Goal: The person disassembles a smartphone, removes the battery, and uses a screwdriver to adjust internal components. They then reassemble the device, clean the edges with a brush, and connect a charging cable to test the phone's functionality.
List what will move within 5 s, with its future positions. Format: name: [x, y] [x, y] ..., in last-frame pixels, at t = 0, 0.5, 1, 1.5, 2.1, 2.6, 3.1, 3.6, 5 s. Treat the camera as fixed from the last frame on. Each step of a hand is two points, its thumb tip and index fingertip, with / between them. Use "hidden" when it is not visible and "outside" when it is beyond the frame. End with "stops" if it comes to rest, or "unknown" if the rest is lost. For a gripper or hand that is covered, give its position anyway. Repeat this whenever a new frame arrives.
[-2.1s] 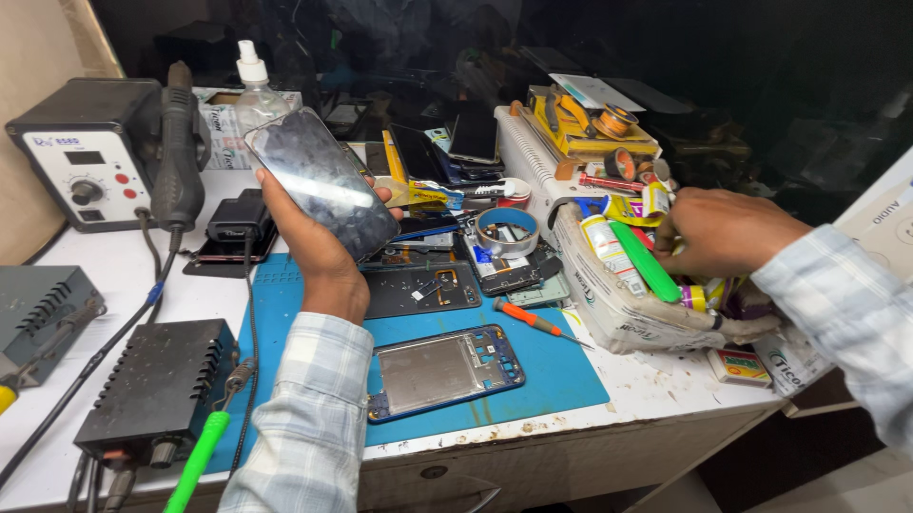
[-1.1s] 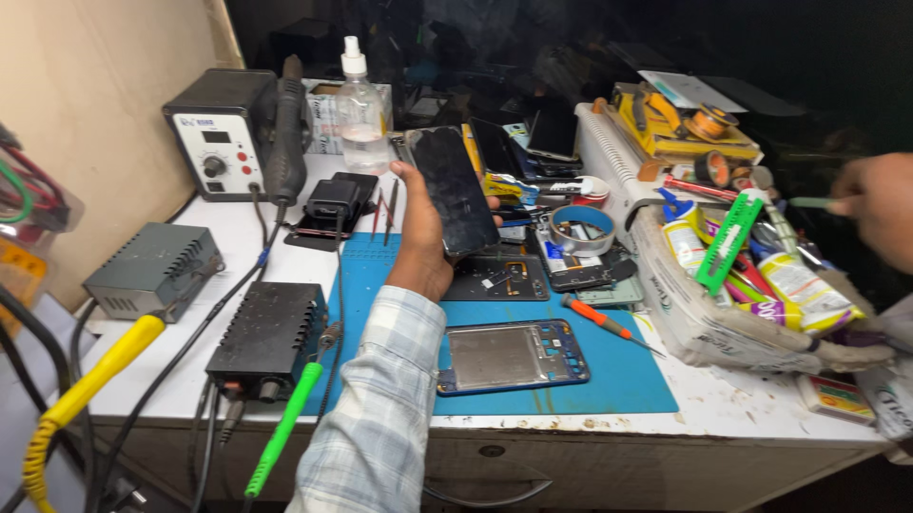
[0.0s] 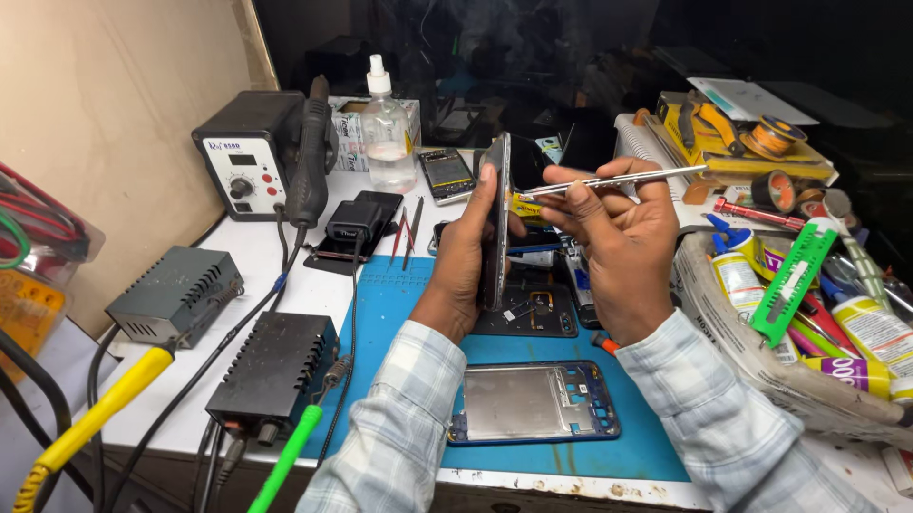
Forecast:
long steel tweezers: [613, 181] [604, 187] [596, 191] [591, 197] [590, 199] [593, 199] [592, 197] [622, 191] [666, 177]
left hand: [482, 170]/[518, 235] [493, 171]/[528, 233] [491, 172]/[528, 232] [495, 175]/[538, 218] [497, 174]/[536, 225] [497, 176]/[537, 228] [495, 177]/[539, 222] [492, 174]/[528, 236] [474, 169]/[514, 230]
right hand: [578, 183]/[599, 167] [573, 192]/[592, 175] [575, 192]/[586, 179] [575, 193]/[588, 182] [573, 196]/[584, 184] [572, 195]/[589, 184] [572, 198]/[586, 183] [586, 194]/[621, 172] [627, 189]/[649, 138]

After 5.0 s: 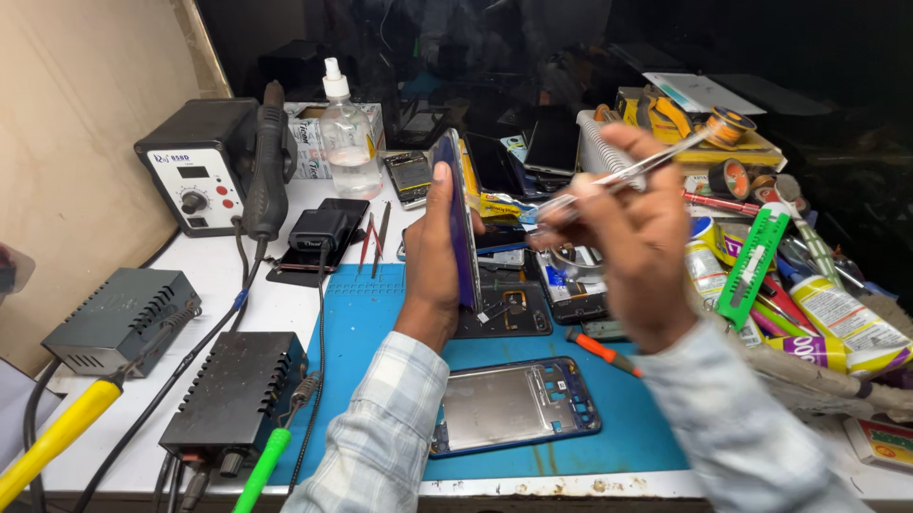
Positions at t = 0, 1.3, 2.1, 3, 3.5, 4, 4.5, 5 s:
smartphone with purple screen and exposed battery: [459, 221] [466, 228] [477, 260] [471, 261] [484, 249] [479, 260] [481, 268] [494, 245]
long steel tweezers: [628, 172] [610, 411] stops
green and white toothbrush: [812, 239] [837, 80] [546, 182] [544, 156] [571, 164] [551, 161] [539, 162] [585, 178]
left hand: [435, 172]/[479, 232] [452, 173]/[489, 226] [491, 197]/[507, 271] [477, 190]/[517, 258] [491, 191]/[523, 267] [487, 193]/[495, 275] [491, 192]/[494, 268] [496, 190]/[521, 251]
right hand: [590, 186]/[608, 133] [852, 87]/[845, 65] [531, 189]/[507, 164] [521, 206]/[487, 200] [560, 191]/[522, 184] [533, 219]/[503, 211] [515, 231]/[492, 222] [571, 203]/[531, 184]

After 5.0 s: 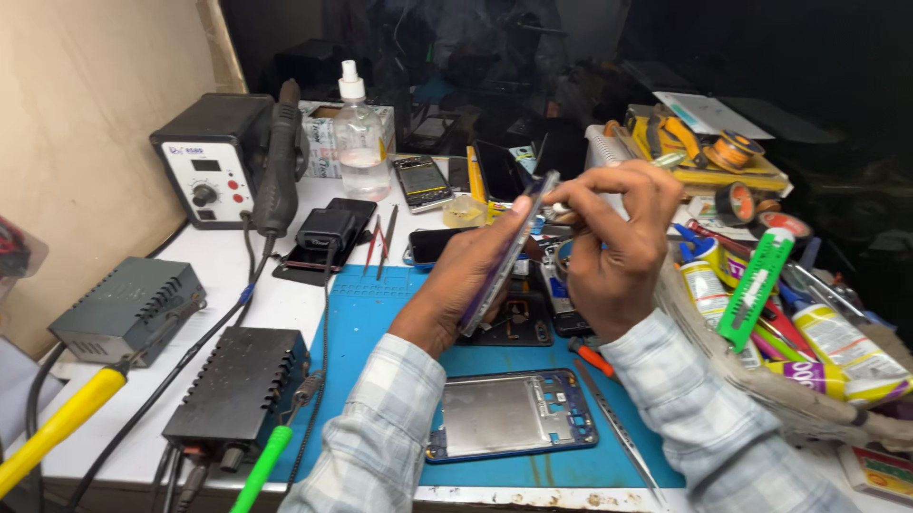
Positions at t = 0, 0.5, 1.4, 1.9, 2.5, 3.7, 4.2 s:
green and white toothbrush: [606, 192] [620, 175] [652, 159] [628, 182] [572, 235] stops
left hand: [514, 199]/[535, 261] [513, 194]/[539, 243] [522, 206]/[544, 253] [523, 206]/[543, 254] [513, 198]/[535, 243] [519, 203]/[541, 238] [518, 202]/[535, 242]
right hand: [588, 215]/[549, 195] [548, 220]/[528, 212] [642, 154]/[654, 129] [591, 177]/[601, 152] [534, 247]/[538, 156] [538, 242]/[539, 156] [541, 240]/[537, 156]

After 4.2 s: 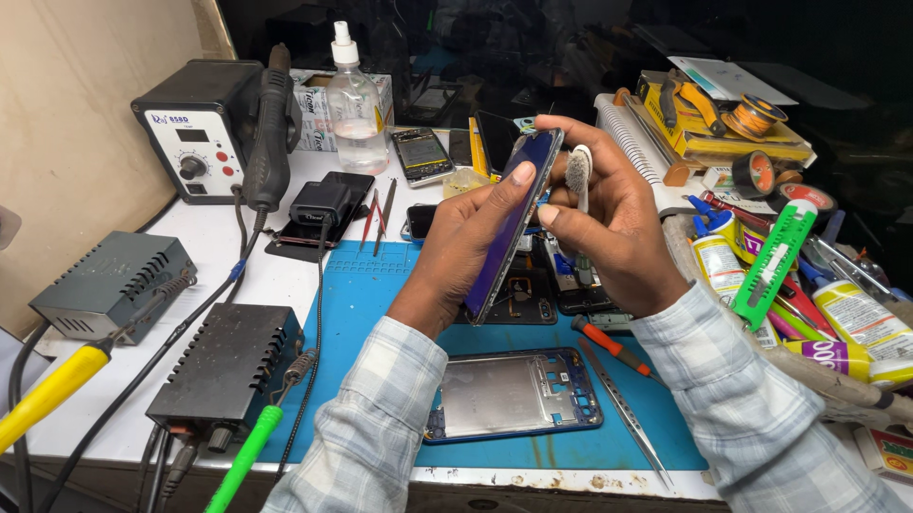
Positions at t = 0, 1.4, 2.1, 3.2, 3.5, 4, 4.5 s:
smartphone with purple screen and exposed battery: [514, 225] [499, 199] [472, 206] [423, 200] [423, 213] [424, 217] [432, 208]
green and white toothbrush: [581, 208] [576, 209] [669, 197] [817, 236] stops
left hand: [520, 173]/[537, 219] [452, 174]/[471, 219] [459, 161]/[464, 199] [368, 154]/[483, 158] [367, 171]/[471, 170] [367, 196]/[452, 189] [382, 160]/[461, 170]
right hand: [543, 216]/[541, 123] [519, 203]/[528, 175] [565, 184]/[608, 185] [491, 239]/[483, 232] [490, 237]/[485, 229] [508, 232]/[518, 243] [503, 227]/[517, 251]

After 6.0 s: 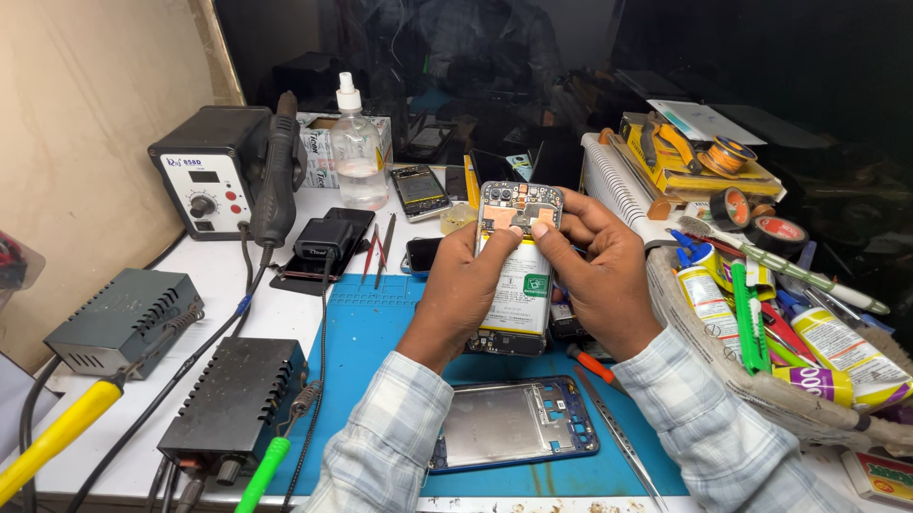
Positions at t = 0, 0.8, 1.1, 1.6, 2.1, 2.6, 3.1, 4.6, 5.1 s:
smartphone with purple screen and exposed battery: [515, 268] [478, 259] [464, 251] [467, 251] [466, 256] [534, 211] [595, 196] [595, 213] [623, 206]
left hand: [513, 232]/[528, 237] [481, 213]/[483, 210] [459, 209]/[461, 202] [459, 210]/[461, 206] [433, 202]/[459, 210] [502, 264]/[484, 201] outside unknown
right hand: [539, 230]/[538, 193] [512, 252]/[496, 239] [479, 312]/[477, 257] [471, 315]/[486, 237] [467, 311]/[496, 221] [532, 255]/[534, 256] [590, 224]/[564, 196] [600, 228]/[555, 204] [624, 218]/[574, 192]

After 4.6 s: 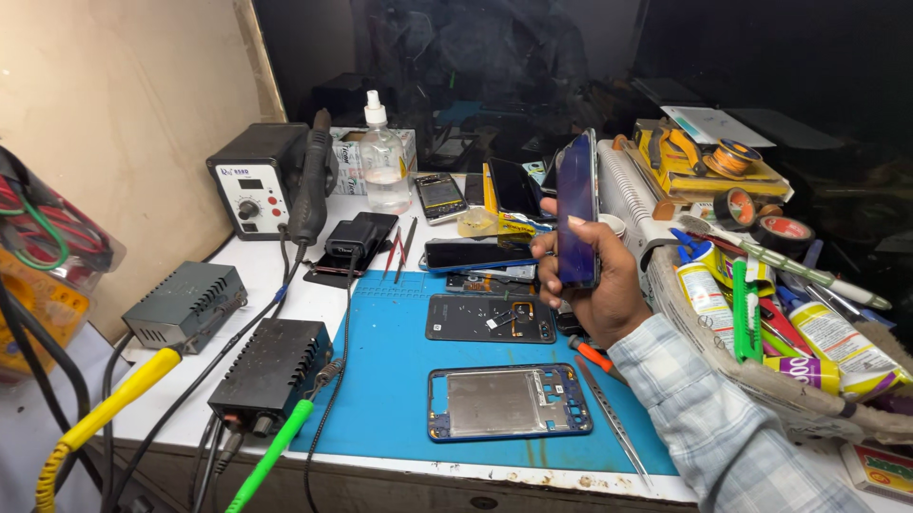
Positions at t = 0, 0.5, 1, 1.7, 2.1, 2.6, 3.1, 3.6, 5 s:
smartphone with purple screen and exposed battery: [578, 209] [603, 202] [522, 254] [552, 229] [554, 228] [541, 238] [545, 235] [541, 236] [458, 215]
white charging cable: hidden hidden hidden [548, 414] [542, 414] [523, 415] [524, 418] [520, 417] [483, 365]
right hand: [579, 221]/[545, 203] [599, 213]/[562, 192] [530, 259]/[486, 248] [561, 222]/[519, 216] [560, 223]/[517, 213] [543, 240]/[506, 231] [545, 239]/[508, 231] [544, 239]/[507, 234] [567, 196]/[561, 143]

